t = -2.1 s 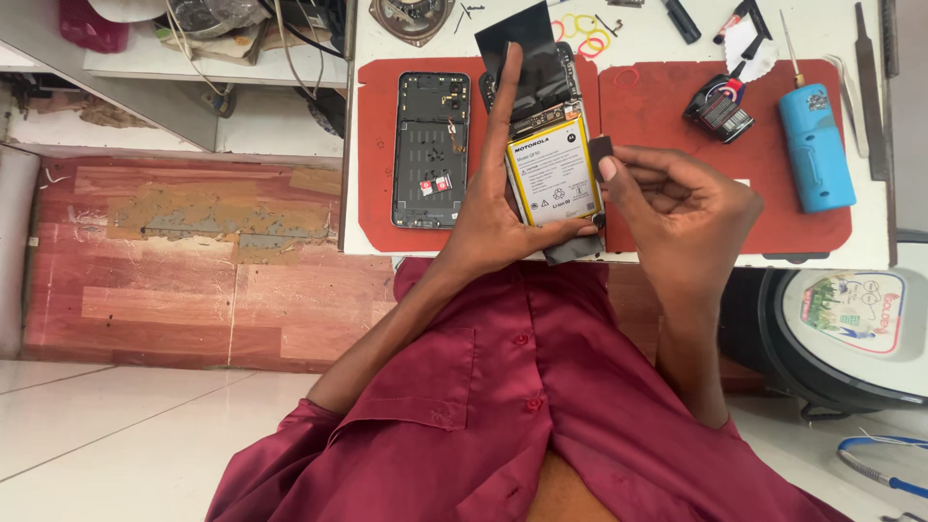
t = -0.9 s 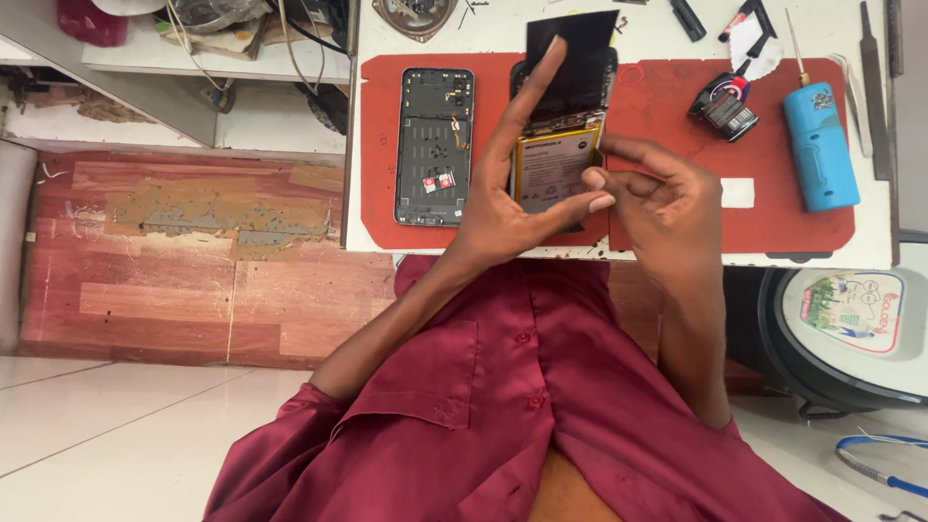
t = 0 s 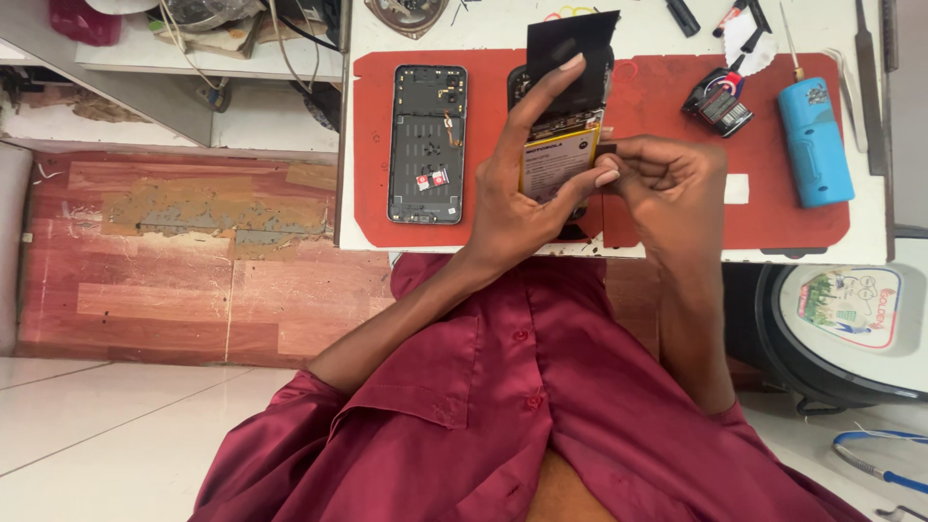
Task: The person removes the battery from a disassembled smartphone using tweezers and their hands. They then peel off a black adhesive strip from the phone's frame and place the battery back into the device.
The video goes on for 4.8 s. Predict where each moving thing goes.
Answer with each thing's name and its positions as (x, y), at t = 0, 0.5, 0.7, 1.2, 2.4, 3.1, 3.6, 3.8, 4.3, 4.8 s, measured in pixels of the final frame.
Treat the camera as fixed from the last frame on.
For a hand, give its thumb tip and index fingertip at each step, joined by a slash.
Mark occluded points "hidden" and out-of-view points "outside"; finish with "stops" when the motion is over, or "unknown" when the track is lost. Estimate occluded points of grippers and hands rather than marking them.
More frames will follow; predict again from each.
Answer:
opened smartphone with yellow-edged battery and black film: (558, 148) (559, 158) (565, 159) (547, 148) (562, 179) (543, 164) (555, 170) (561, 170) (564, 175) (526, 144)
small flat black pry card: (606, 149) (604, 153) (607, 161) (594, 148) hidden hidden hidden hidden hidden (577, 145)
left hand: (611, 174)/(565, 79) (612, 182)/(571, 94) (614, 187)/(575, 96) (587, 173)/(531, 81) (609, 194)/(554, 112) (597, 174)/(520, 96) (614, 204)/(556, 98) (617, 207)/(555, 104) (619, 209)/(567, 113) (564, 135)/(492, 68)
right hand: (606, 164)/(603, 147) (608, 165)/(610, 155) (607, 171)/(622, 163) (597, 163)/(605, 148) (601, 184)/(595, 175) (601, 172)/(612, 160) (595, 181)/(592, 153) (614, 187)/(604, 161) (608, 187)/(606, 172) (579, 161)/(585, 146)

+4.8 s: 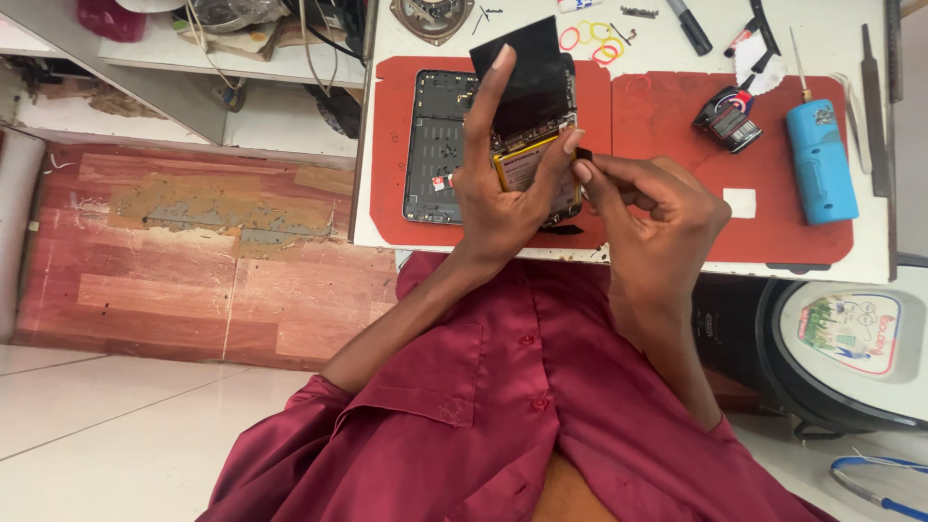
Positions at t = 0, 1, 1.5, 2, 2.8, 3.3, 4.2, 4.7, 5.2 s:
opened smartphone with yellow-edged battery and black film: (532, 152) (527, 158) (527, 159) (524, 159) (521, 159) (534, 163) (551, 178) (558, 168) (555, 165)
small flat black pry card: (583, 155) (584, 189) (584, 186) (580, 158) (572, 157) (583, 158) (596, 159) (603, 160) (605, 162)
left hand: (570, 145)/(502, 78) (541, 159)/(491, 103) (547, 150)/(487, 89) (538, 152)/(487, 98) (536, 152)/(493, 98) (580, 183)/(510, 93) (606, 204)/(549, 109) (599, 195)/(520, 94) (548, 150)/(519, 81)
right hand: (584, 170)/(590, 156) (585, 193)/(580, 174) (587, 194)/(588, 173) (584, 167)/(601, 147) (575, 166)/(592, 156) (580, 177)/(592, 132) (597, 179)/(594, 173) (603, 170)/(594, 165) (601, 167)/(595, 156)

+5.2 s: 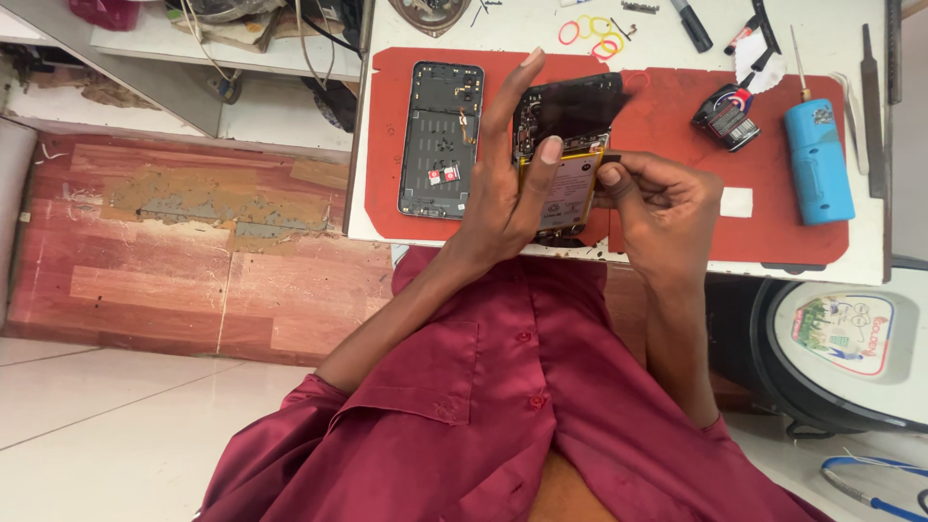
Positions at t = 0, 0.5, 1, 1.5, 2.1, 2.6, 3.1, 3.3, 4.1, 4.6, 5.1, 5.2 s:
opened smartphone with yellow-edged battery and black film: (560, 164) (553, 162) (552, 169) (550, 174) (528, 154) (546, 164) (555, 173) (556, 180) (567, 199) (564, 209) (567, 206) (563, 187)
left hand: (552, 148)/(525, 78) (559, 139)/(524, 72) (568, 172)/(570, 135) (552, 183)/(549, 170) (559, 162)/(554, 143) (565, 177)/(571, 136) (570, 202)/(585, 185) (571, 206)/(591, 183) (595, 242)/(605, 183) (618, 249)/(622, 200) (595, 253)/(604, 212) (581, 229)/(609, 187)
right hand: (605, 167)/(599, 155) (594, 166)/(589, 157) (590, 168)/(584, 151) (593, 171)/(589, 162) (580, 156)/(572, 124) (592, 170)/(580, 176) (607, 179)/(589, 182) (609, 189)/(591, 175) (617, 198)/(608, 196) (618, 208)/(610, 208) (614, 203)/(612, 207) (616, 189)/(609, 175)

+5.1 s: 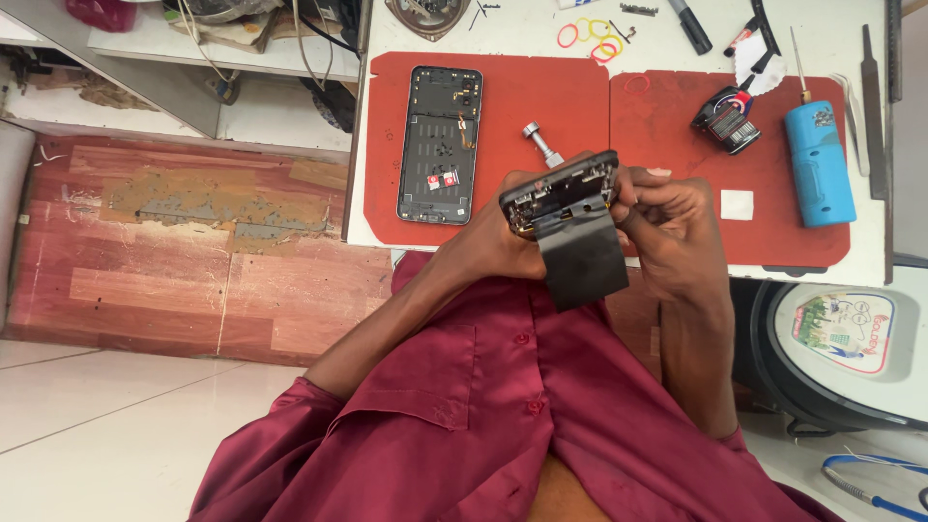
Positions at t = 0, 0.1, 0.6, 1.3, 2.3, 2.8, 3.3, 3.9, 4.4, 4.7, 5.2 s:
opened smartphone with yellow-edged battery and black film: (563, 209) (558, 189) (540, 174) (537, 177) (551, 189) (550, 201) (554, 208) (540, 172) (534, 165) (529, 170) (598, 152)
small flat black pry card: hidden hidden (588, 167) (585, 189) (596, 199) hidden hidden (603, 178) (615, 177) (623, 176) (638, 175)
left hand: (590, 256)/(599, 214) (576, 231)/(604, 190) (518, 117)/(581, 142) (517, 112)/(575, 141) (564, 178)/(588, 161) (590, 215)/(596, 198) (565, 229)/(565, 198) (503, 147)/(570, 133) (533, 208)/(544, 179) (578, 219)/(542, 110) (448, 254)/(571, 147)
right hand: (610, 205)/(608, 210) (611, 191)/(605, 178) (586, 179)/(598, 158) (587, 201)/(601, 182) (594, 207)/(583, 194) (600, 219)/(591, 223) (607, 241)/(623, 248) (611, 182)/(621, 175) (775, 181)/(748, 168) (645, 210)/(624, 217) (652, 178)/(629, 179)

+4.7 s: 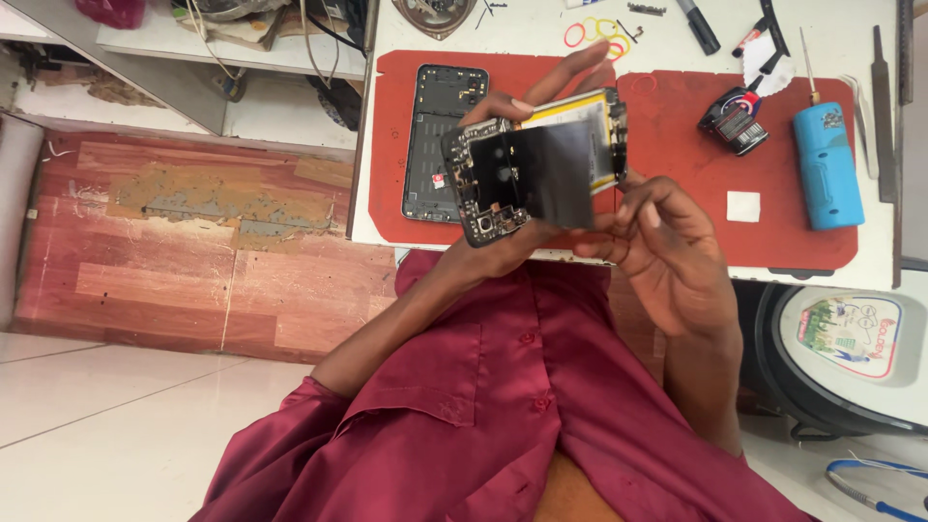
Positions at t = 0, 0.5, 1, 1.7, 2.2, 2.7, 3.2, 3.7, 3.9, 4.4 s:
opened smartphone with yellow-edged battery and black film: (536, 165) (607, 148) (587, 187) (550, 172) (563, 178) (571, 176) (598, 169) (605, 171) stops
small flat black pry card: (631, 173) (646, 172) (656, 170) (634, 151) (618, 152) (618, 142) (650, 131) (654, 136) (661, 139) (662, 141)
left hand: (586, 215)/(551, 105) (457, 247)/(580, 142) (585, 269)/(598, 102) (570, 257)/(547, 87) (590, 249)/(562, 93) (583, 159)/(587, 92) (630, 173)/(610, 86) (649, 183)/(617, 99) (646, 187)/(626, 108) (650, 181)/(625, 103)
right hand: (653, 208)/(631, 214) (660, 175)/(637, 175) (678, 158)/(656, 162) (641, 151)/(647, 138) (626, 148)/(633, 145) (614, 152)/(627, 150) (646, 137)/(627, 124) (648, 147)/(628, 131) (650, 143)/(632, 146) (653, 140)/(641, 149)

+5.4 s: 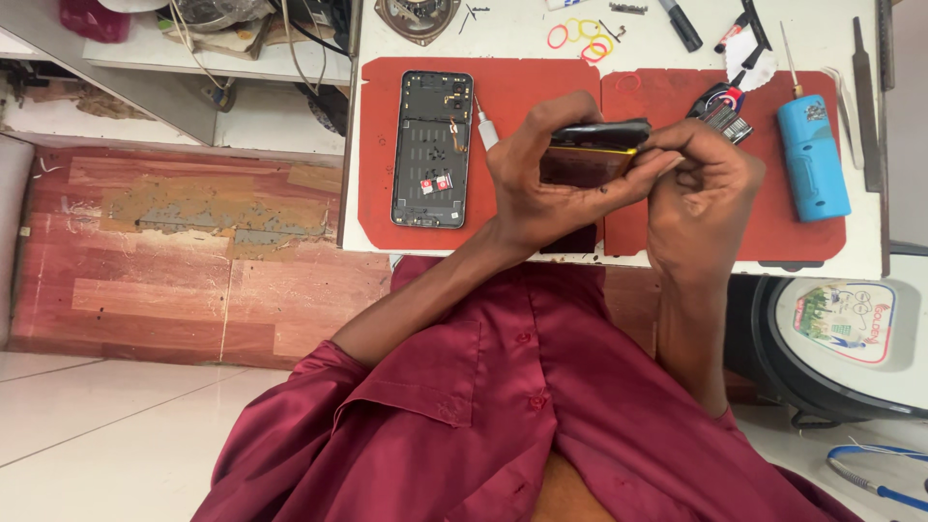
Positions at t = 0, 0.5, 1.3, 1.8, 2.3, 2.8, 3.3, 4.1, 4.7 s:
opened smartphone with yellow-edged battery and black film: (586, 167) (558, 139) (559, 143) (553, 144) (548, 124) (524, 135) (508, 126) (505, 125) (507, 136)
small flat black pry card: (622, 133) (606, 133) (604, 149) (594, 164) (613, 159) (634, 154) (650, 176) stops
left hand: (661, 164)/(596, 107) (587, 111)/(547, 76) (600, 168)/(530, 57) (595, 176)/(549, 88) (577, 166)/(510, 47) (543, 175)/(495, 45) (545, 155)/(474, 39) (540, 138)/(460, 48) (535, 158)/(486, 70)
right hand: (653, 140)/(641, 146) (607, 145)/(620, 135) (614, 154)/(607, 137) (599, 172)/(596, 149) (562, 156)/(569, 124) (647, 160)/(652, 141) (544, 195)/(547, 154) (549, 187)/(555, 158) (552, 206)/(555, 183)

